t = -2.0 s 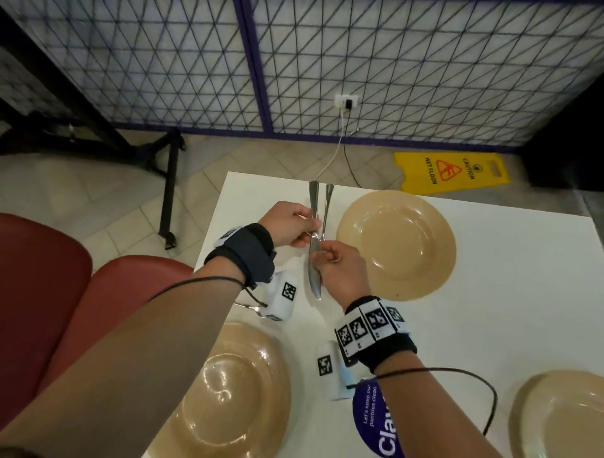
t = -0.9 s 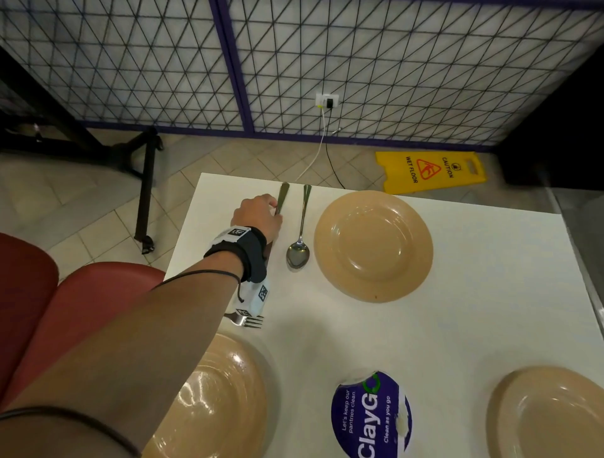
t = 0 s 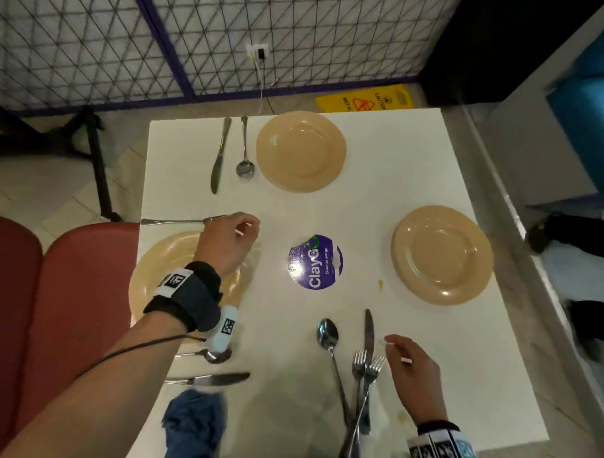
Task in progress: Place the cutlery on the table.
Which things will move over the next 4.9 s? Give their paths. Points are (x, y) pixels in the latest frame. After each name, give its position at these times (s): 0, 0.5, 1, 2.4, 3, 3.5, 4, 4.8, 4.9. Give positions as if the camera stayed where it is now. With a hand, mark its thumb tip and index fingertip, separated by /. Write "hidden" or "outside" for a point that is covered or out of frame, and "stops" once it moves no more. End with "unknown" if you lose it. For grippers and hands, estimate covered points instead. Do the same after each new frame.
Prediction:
silver fork: (361, 406) (361, 406) (376, 405) hidden hidden (357, 142) stops
silver table knife: (368, 370) (368, 370) (368, 370) (368, 370) (368, 370) (368, 370) (368, 370) (355, 363) (357, 365)
left hand: (256, 228)/(261, 226) (269, 426)/(269, 432) unknown
right hand: (389, 348)/(383, 342) (380, 364)/(376, 355) (408, 373)/(409, 375) unknown

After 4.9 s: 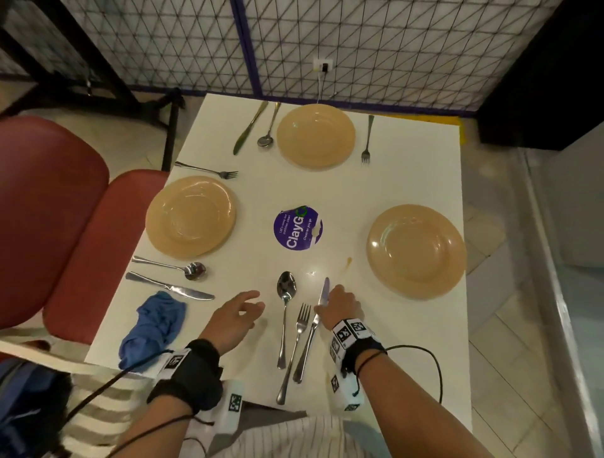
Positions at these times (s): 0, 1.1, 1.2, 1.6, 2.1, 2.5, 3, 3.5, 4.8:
silver table knife: (311, 330) (407, 283) (425, 253) (436, 170) (410, 186) (405, 189) (403, 188) (407, 185) (408, 185)
silver spoon: (284, 319) (278, 259) (308, 235) (392, 183) (405, 195) stops
left hand: (263, 302)/(262, 294) (267, 225)/(285, 210) (285, 202)/(302, 191) (371, 176)/(364, 170) (388, 183)/(391, 184) (383, 191)/(386, 187) (377, 191)/(382, 188) (379, 183)/(379, 188) unknown
right hand: (318, 306)/(333, 297) (397, 256)/(392, 247) (415, 227)/(410, 217) (428, 161)/(432, 159) (404, 178)/(406, 175) (397, 183)/(399, 180) (396, 182)/(396, 177) (400, 181)/(400, 174) (310, 313)/(299, 310)

